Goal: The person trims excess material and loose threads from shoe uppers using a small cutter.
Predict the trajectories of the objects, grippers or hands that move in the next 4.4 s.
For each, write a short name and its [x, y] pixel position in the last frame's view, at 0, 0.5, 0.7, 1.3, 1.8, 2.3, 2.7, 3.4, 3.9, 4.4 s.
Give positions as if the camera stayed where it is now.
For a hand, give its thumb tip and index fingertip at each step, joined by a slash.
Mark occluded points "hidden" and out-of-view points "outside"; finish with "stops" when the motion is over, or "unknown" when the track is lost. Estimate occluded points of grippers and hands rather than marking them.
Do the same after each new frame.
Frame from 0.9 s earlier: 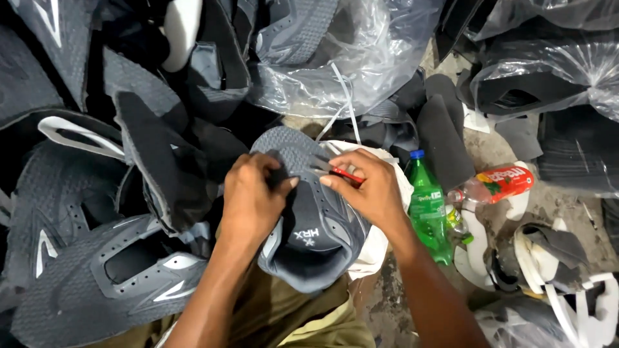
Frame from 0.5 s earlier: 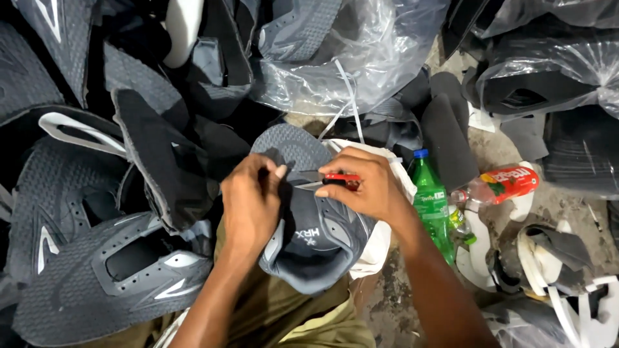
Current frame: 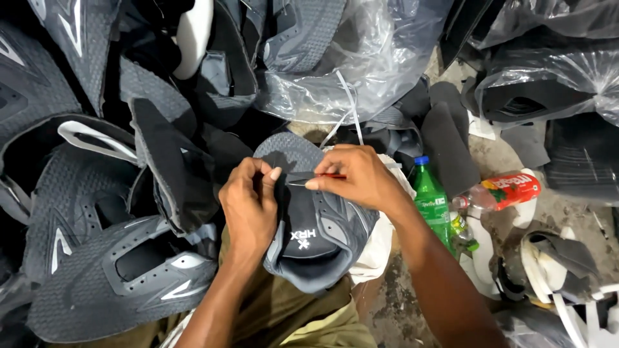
grey HRX shoe upper: [306, 217] [306, 216] [310, 216] [309, 209] [282, 182] [283, 183] [286, 182] [296, 175] [298, 168] [300, 165]
red-handled thread snips: [317, 178] [316, 179] [322, 179] [368, 170] [356, 182] [341, 198] [299, 197] [299, 191] [293, 181] [282, 181]
left hand: [273, 168]/[264, 173] [281, 170]/[271, 174] [278, 169]/[269, 173] [154, 132]/[129, 123] [179, 170]/[217, 163] [260, 210]/[256, 188] [250, 202]/[241, 177] [228, 166]/[235, 174] [217, 168]/[225, 175] [235, 176]/[238, 179]
right hand: [308, 188]/[319, 174] [303, 189]/[318, 176] [307, 189]/[321, 176] [351, 188]/[351, 180] [369, 212]/[362, 193] [321, 225]/[316, 200] [275, 212]/[281, 178] [278, 215]/[285, 181] [279, 191]/[291, 182] [270, 195]/[284, 175]

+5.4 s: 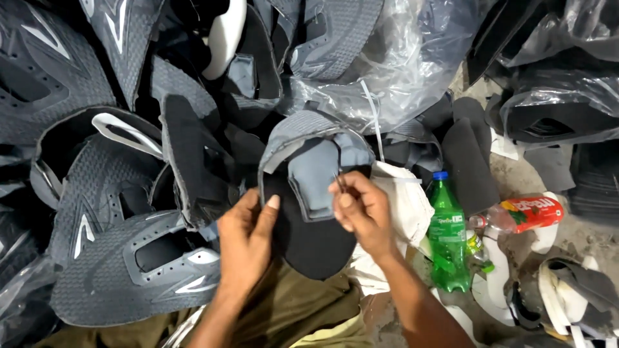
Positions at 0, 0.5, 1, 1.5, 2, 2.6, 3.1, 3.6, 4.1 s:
red-handled thread snips: [342, 188] [328, 190] [328, 193] [322, 196] [318, 186] [314, 185] [318, 184] [327, 189] [357, 221]
left hand: [276, 198]/[274, 207] [273, 208]/[273, 191] [286, 184]/[281, 173] [293, 174]/[285, 170] [288, 177]/[288, 172] [290, 182]/[294, 176] [290, 181]/[293, 175] [297, 191]/[291, 171] [279, 221]/[283, 207]
right hand: [346, 194]/[334, 191] [314, 200]/[322, 195] [314, 199]/[320, 195] [311, 205]/[320, 197] [302, 194]/[317, 188] [298, 190]/[312, 182] [303, 188]/[314, 181] [315, 193]/[324, 190] [334, 227]/[342, 202]

